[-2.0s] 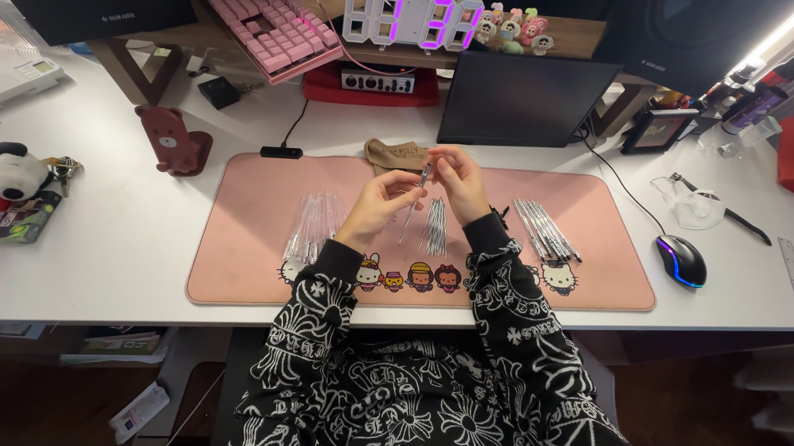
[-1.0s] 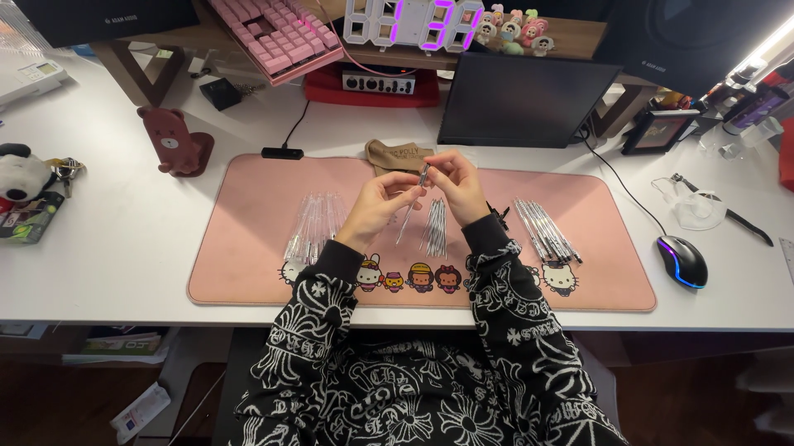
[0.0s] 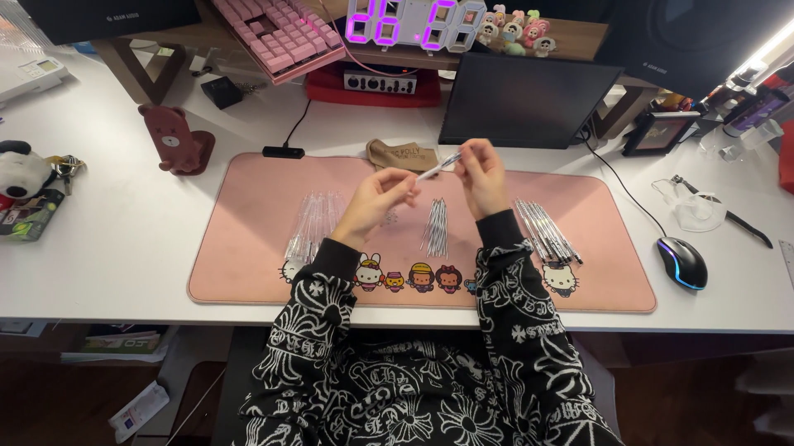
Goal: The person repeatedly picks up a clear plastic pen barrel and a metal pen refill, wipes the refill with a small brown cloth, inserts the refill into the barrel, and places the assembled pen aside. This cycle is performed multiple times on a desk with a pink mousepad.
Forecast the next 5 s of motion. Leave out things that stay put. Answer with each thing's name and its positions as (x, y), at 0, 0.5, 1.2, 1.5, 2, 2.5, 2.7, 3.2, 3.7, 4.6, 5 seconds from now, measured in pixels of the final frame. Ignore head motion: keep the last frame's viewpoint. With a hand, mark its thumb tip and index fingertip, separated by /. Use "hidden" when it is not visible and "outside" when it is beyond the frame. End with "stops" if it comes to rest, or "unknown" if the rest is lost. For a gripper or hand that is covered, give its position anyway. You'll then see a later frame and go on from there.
clear pen with black tip: (433, 171) (390, 161) (420, 179) (418, 159) (399, 180) (425, 172) (430, 161) (424, 186) (555, 216) hidden hidden
left hand: (413, 181)/(417, 175) (391, 160)/(396, 156) (402, 171)/(418, 177) (392, 163)/(397, 153) (396, 167)/(410, 170) (389, 163)/(417, 171) (367, 150)/(406, 159) (371, 154)/(420, 166) (389, 168)/(432, 181) (390, 171)/(429, 182) (286, 151)/(314, 151)
right hand: (464, 148)/(460, 147) (426, 173)/(425, 166) (440, 159)/(430, 162) (448, 153)/(440, 153) (452, 156)/(415, 158) (449, 157)/(444, 159) (458, 151)/(451, 153) (440, 213)/(444, 205) (561, 241)/(572, 242) (531, 238)/(544, 213) (533, 237)/(550, 212)

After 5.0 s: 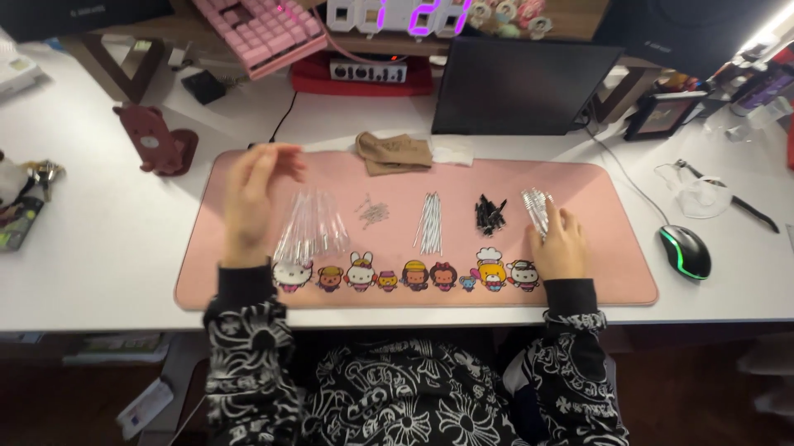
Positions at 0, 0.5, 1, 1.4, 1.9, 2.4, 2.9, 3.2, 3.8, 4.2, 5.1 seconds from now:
clear plastic pen barrel: hidden hidden hidden (283, 181) (384, 122) (402, 147) (398, 159) (405, 151) (405, 146) (409, 155) (415, 149)
small brown cloth: (393, 151) (393, 151) (373, 148) (378, 151) (408, 135) (417, 135) (414, 141) (414, 139) (412, 139) (422, 137) (433, 136)
left hand: (269, 149)/(298, 148) (292, 216)/(278, 223) (287, 224)/(278, 230) (281, 202)/(280, 201) (383, 136)/(386, 132) (412, 149)/(401, 144) (402, 166)/(393, 160) (408, 163)/(395, 160) (404, 160)/(395, 157) (410, 162)/(406, 166) (401, 158)/(400, 163)
right hand: (531, 227)/(549, 200) (435, 189)/(441, 160) (378, 164)/(383, 145) (388, 146)/(389, 144) (419, 132)/(417, 131) (412, 137)/(408, 141) (406, 143)/(406, 150) (406, 139)/(404, 142) (403, 139)/(400, 140) (424, 128)/(417, 129) (440, 126)/(434, 124)

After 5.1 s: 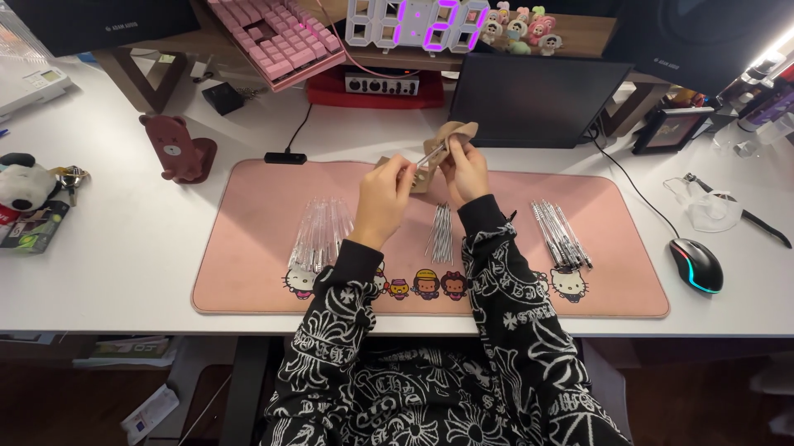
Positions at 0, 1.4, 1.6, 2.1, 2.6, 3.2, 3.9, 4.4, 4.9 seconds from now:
clear plastic pen barrel: (427, 159) (427, 156) (426, 158) (427, 158) (425, 158) (425, 161) (390, 132) (426, 155) (432, 153)
left hand: (414, 166)/(413, 172) (411, 168)/(413, 162) (409, 164)/(414, 170) (410, 165)/(416, 170) (408, 165)/(415, 164) (420, 171)/(425, 163) (397, 133)/(401, 131) (431, 164)/(419, 159) (429, 166)/(424, 169)
right hand: (451, 137)/(445, 135) (456, 134)/(450, 132) (454, 135)/(448, 134) (454, 136)/(446, 137) (452, 135)/(446, 136) (453, 142)/(445, 139) (452, 137)/(445, 136) (429, 141)/(427, 147) (439, 140)/(432, 143)

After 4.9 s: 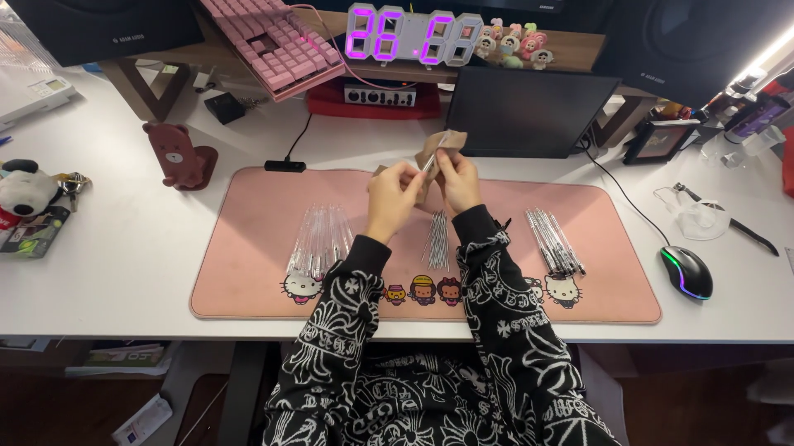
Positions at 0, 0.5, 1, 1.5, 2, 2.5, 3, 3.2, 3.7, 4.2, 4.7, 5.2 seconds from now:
clear plastic pen barrel: (431, 161) (429, 174) (428, 176) (433, 173) (432, 172) (432, 169) (434, 170) (430, 169) (431, 171) (432, 168) (437, 157) (431, 145)
right hand: (437, 149)/(431, 152) (454, 143)/(444, 143) (447, 146)/(440, 143) (451, 144)/(454, 138) (450, 144)/(453, 136) (444, 145)/(446, 139) (452, 144)/(447, 142) (440, 149)/(438, 147) (444, 147)/(441, 144) (439, 148)/(435, 148) (436, 149)/(432, 152) (423, 154)/(423, 158)

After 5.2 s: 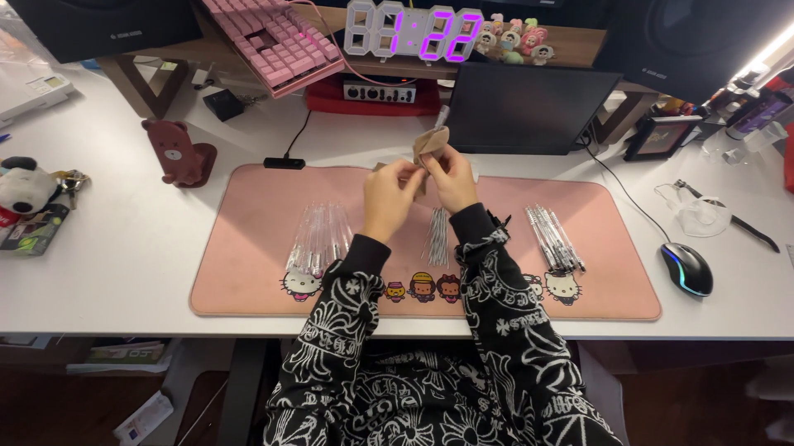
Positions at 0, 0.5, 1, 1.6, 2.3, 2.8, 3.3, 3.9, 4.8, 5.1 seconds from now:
clear plastic pen barrel: (431, 142) (422, 137) (412, 132) (366, 116) (318, 155) (327, 164) (327, 169) (327, 171) (329, 176) (332, 177)
small brown cloth: (429, 147) (425, 182) (416, 167) (411, 155) (372, 157) stops
left hand: (426, 171)/(421, 169) (435, 126)/(435, 125) (409, 112)/(411, 113) (354, 94)/(362, 90) (275, 125)/(292, 124) (295, 140)/(310, 138) (294, 141)/(309, 140) (292, 142)/(307, 142) (296, 145)/(311, 145) (299, 143)/(315, 144)
right hand: (422, 152)/(422, 155) (416, 161)/(422, 163) (416, 162)/(416, 161) (422, 129)/(422, 124) (362, 124)/(368, 93) (339, 98)/(364, 75) (342, 96)/(367, 72) (353, 103)/(370, 85) (353, 107)/(364, 81) (366, 120)/(364, 92)

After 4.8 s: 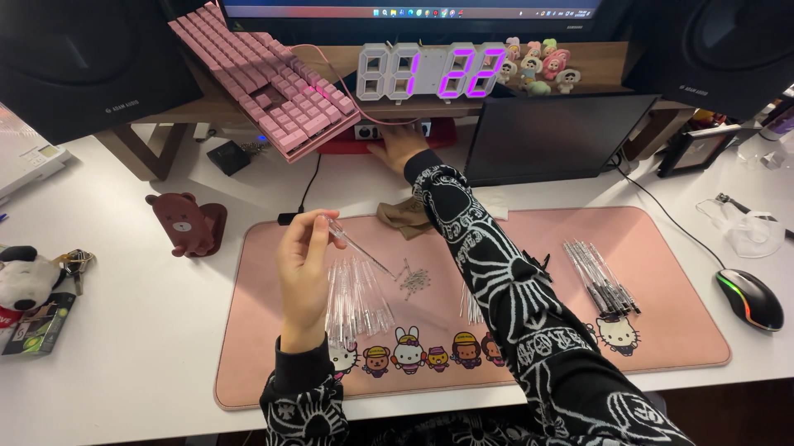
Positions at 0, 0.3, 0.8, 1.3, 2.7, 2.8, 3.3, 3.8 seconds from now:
clear plastic pen barrel: (360, 248) (362, 248) (440, 230) (456, 226) (384, 215) (383, 215) (376, 215) (419, 226)
left hand: (321, 219)/(337, 216) (323, 215)/(340, 212) (425, 203)/(429, 194) (465, 237)/(467, 228) (380, 214)/(387, 209) (379, 214)/(386, 209) (371, 214)/(379, 210) (417, 230)/(426, 224)
right hand: (364, 144)/(373, 116) (381, 159)/(376, 131) (458, 233)/(444, 233) (464, 248)/(456, 250) (383, 259)/(397, 261) (384, 255)/(395, 258) (389, 241)/(389, 236) (470, 220)/(460, 202)

